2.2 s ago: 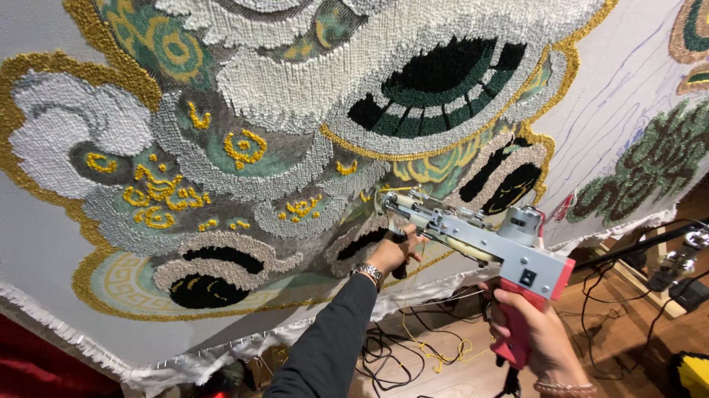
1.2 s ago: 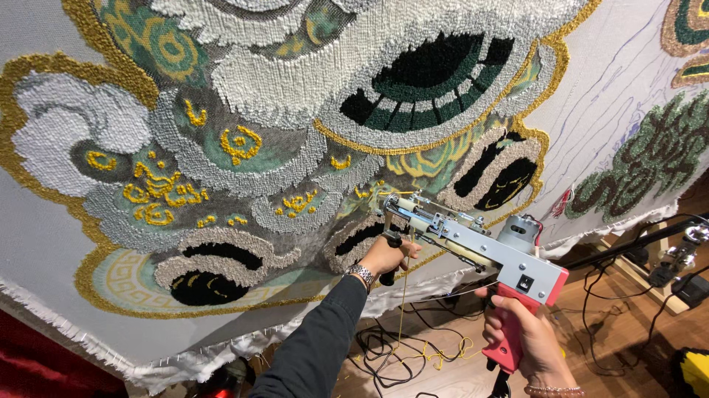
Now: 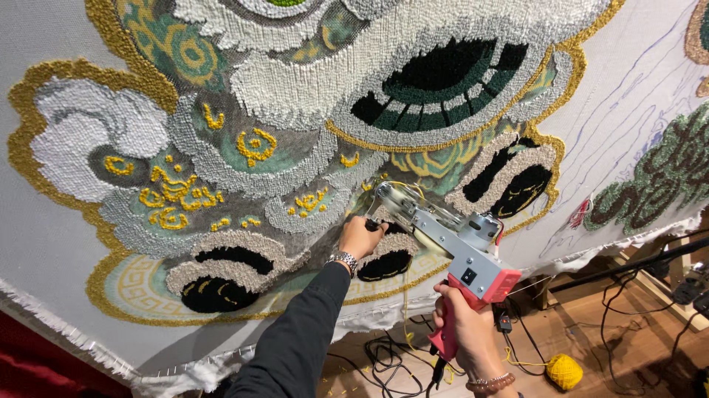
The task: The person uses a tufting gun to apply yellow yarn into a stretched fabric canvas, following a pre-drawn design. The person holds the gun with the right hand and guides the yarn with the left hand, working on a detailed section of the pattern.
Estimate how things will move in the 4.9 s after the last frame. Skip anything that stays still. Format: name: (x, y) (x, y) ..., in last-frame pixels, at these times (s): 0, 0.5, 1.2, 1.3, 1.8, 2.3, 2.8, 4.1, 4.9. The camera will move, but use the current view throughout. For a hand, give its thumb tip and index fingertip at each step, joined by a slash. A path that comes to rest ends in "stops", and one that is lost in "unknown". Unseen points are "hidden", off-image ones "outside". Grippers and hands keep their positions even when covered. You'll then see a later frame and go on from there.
grey and pink tufting gun: (449, 241) (449, 240) (437, 242) (435, 242) (434, 240) (432, 239) (434, 237) (503, 241) (512, 255)
yellow yarn strand: (405, 293) (414, 300) (422, 322) (411, 301) (405, 289) (404, 296) (415, 325) (407, 297) (414, 299)
left hand: (388, 225)/(374, 234) (389, 223)/(376, 234) (380, 216)/(368, 226) (380, 215)/(364, 227) (371, 211)/(357, 211) (374, 208)/(359, 209) (372, 206)/(356, 206) (434, 231)/(437, 236) (432, 245)/(427, 248)
right hand: (442, 286)/(440, 287) (445, 288)/(446, 291) (439, 288)/(449, 267) (439, 292)/(445, 275) (446, 289)/(460, 287) (456, 283)/(461, 269) (459, 279)/(465, 269) (530, 296)/(525, 305) (527, 311)/(525, 315)

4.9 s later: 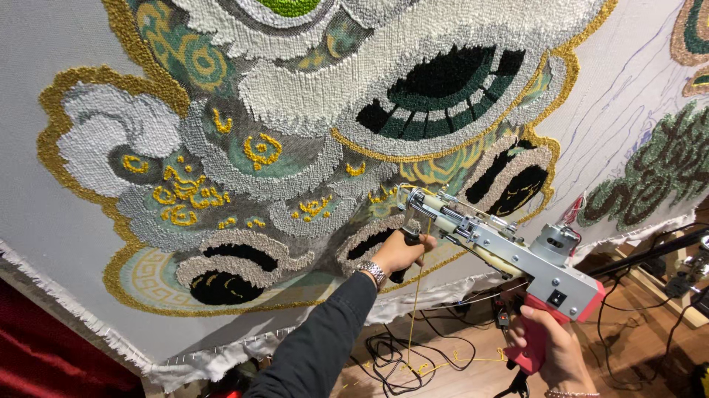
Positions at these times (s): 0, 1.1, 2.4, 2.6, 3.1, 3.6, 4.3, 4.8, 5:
grey and pink tufting gun: (514, 256) (498, 272) (495, 277) (497, 277) (498, 278) (501, 293) (522, 279) (489, 286) (486, 287)
yellow yarn strand: (417, 298) (411, 288) (413, 305) (414, 305) (407, 308) (406, 312) (407, 214) (462, 245) (443, 320)
left hand: (435, 246)/(430, 249) (372, 207)/(379, 175) (419, 254)/(418, 243) (421, 254)/(420, 258) (421, 268)/(411, 270) (426, 273)/(416, 271) (388, 193)/(392, 194) (474, 213)/(478, 210) (455, 212)/(479, 202)
right hand: (528, 311)/(526, 316) (506, 329)/(495, 317) (506, 339)/(481, 321) (507, 337)/(484, 320) (507, 340)/(485, 322) (507, 352)/(492, 333) (561, 341)/(540, 319) (531, 343)/(515, 326) (525, 341)/(516, 333)

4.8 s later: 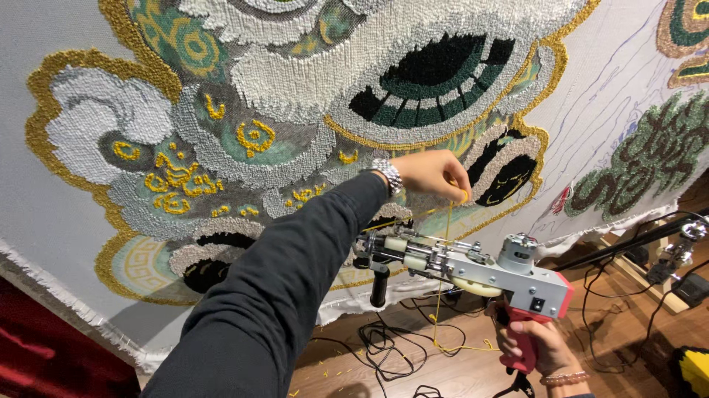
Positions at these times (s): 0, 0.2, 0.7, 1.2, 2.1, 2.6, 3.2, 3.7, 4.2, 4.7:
grey and pink tufting gun: (479, 273) (475, 274) (495, 232) (492, 221) (473, 223) (469, 221) (470, 222) (475, 227) (475, 226) (466, 220)
yellow yarn strand: (449, 221) (431, 290) (431, 290) (414, 281) (394, 283) (388, 281) (386, 282) (389, 286) (391, 286) (387, 279)
left hand: (463, 200)/(468, 198) (445, 200)/(469, 191) (361, 220)/(376, 204) (416, 243)/(418, 236) (405, 237)/(402, 239) (402, 235)/(398, 239) (403, 238)/(399, 240) (405, 243)/(404, 245) (406, 241)/(403, 244) (398, 234)/(395, 237)
right hand: (518, 326)/(503, 311) (513, 325)/(504, 318) (533, 283)/(506, 274) (519, 264)/(499, 261) (497, 265)/(484, 259) (491, 265)/(478, 259) (491, 266)/(475, 262) (497, 273)/(481, 268) (495, 269)/(479, 265) (484, 264)/(470, 262)

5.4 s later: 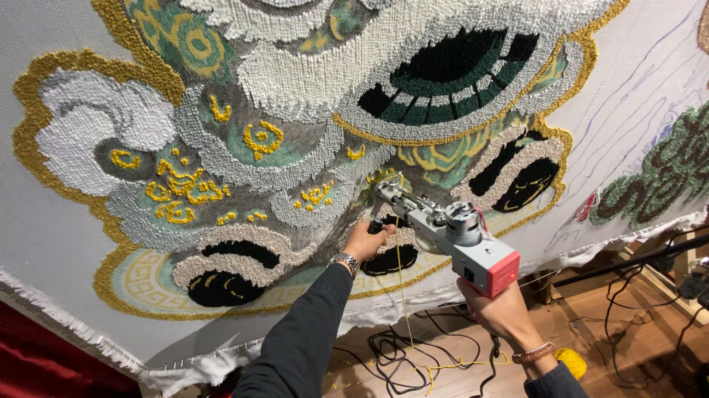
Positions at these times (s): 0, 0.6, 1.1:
yellow yarn strand: (401, 282) (407, 276) (437, 312)
right hand: (460, 282)/(466, 276) (450, 283)/(448, 288) (452, 283)/(452, 290)

